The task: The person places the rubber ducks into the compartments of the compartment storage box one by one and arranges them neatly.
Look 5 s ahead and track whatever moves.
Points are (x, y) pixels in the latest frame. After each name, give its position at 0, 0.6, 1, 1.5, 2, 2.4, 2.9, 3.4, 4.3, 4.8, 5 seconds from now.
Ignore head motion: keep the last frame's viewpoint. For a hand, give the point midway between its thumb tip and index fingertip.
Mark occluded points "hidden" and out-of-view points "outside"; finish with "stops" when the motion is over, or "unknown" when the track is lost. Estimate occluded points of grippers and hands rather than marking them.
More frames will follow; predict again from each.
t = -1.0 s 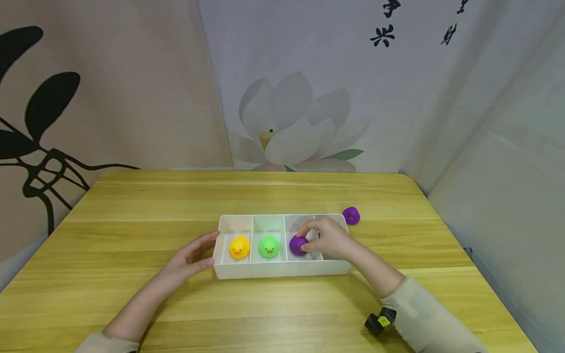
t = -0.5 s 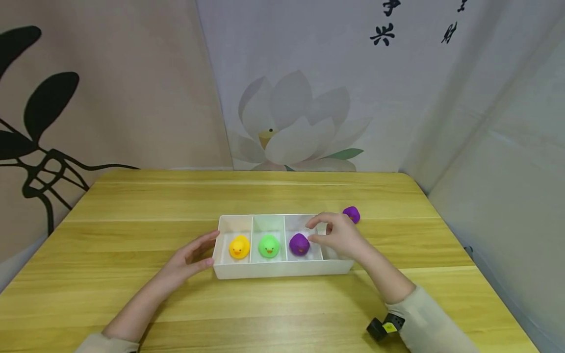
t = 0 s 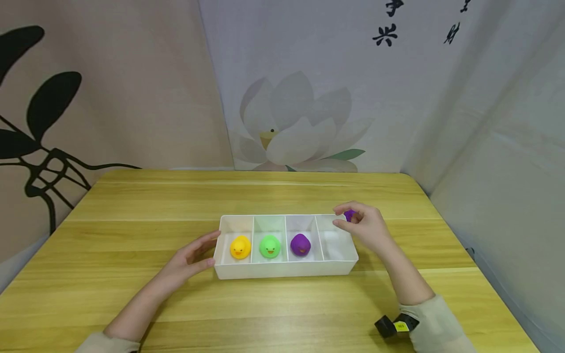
purple rubber duck: (351, 216) (351, 216) (351, 216) (351, 216) (352, 216) (353, 215) (356, 212) (359, 209) (350, 217) (342, 225) (338, 229)
right hand: (329, 217) (351, 210) (352, 210) (350, 211) (348, 212) (349, 212) (353, 210) (357, 209) (350, 218) (340, 227) (337, 230)

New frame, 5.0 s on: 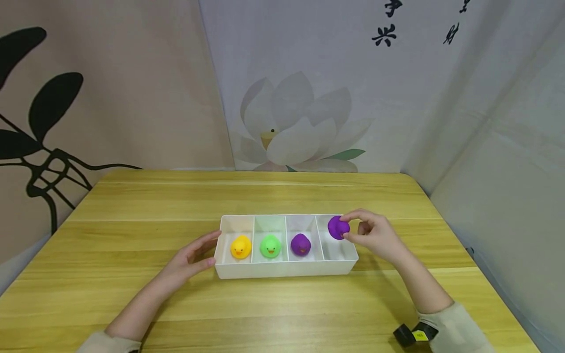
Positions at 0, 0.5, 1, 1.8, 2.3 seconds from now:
purple rubber duck: (338, 227) (334, 234) (331, 240) stops
right hand: (337, 229) (332, 235) (328, 240) stops

